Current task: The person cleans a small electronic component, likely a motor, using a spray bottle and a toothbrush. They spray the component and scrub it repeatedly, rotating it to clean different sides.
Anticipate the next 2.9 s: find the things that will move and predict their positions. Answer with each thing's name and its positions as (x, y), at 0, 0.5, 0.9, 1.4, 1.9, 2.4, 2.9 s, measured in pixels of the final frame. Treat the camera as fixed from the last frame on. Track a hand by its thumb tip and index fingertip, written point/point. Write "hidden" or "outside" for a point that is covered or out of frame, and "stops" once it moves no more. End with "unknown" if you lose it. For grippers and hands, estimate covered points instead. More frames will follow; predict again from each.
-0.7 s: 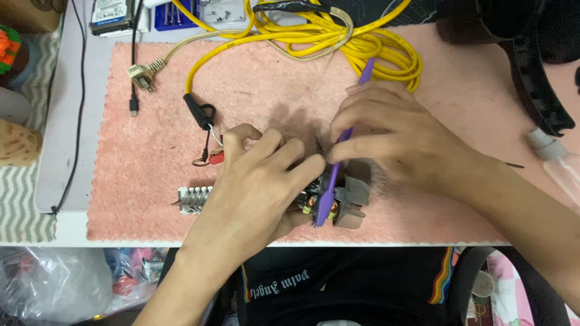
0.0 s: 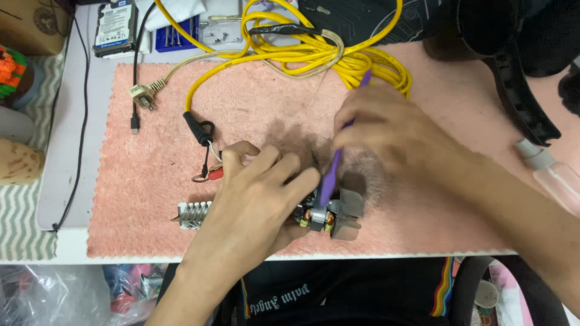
purple toothbrush: (345, 138) (350, 115) (333, 132) (356, 118) (400, 51) (373, 173) (340, 154)
small motor assembly with fan and heating coil: (304, 214) (301, 203) (294, 194) (297, 183) (299, 176) (282, 149) (265, 143)
left hand: (300, 231)/(305, 189) (315, 229)/(295, 180) (310, 234)/(296, 167) (309, 206)/(299, 163) (312, 191)/(311, 158) (279, 138)/(284, 107) (299, 152)/(264, 107)
right hand: (342, 143)/(335, 154) (349, 112)/(339, 131) (320, 153)/(321, 163) (353, 132)/(328, 145) (389, 53)/(365, 57) (372, 177)/(367, 158) (338, 159)/(332, 155)

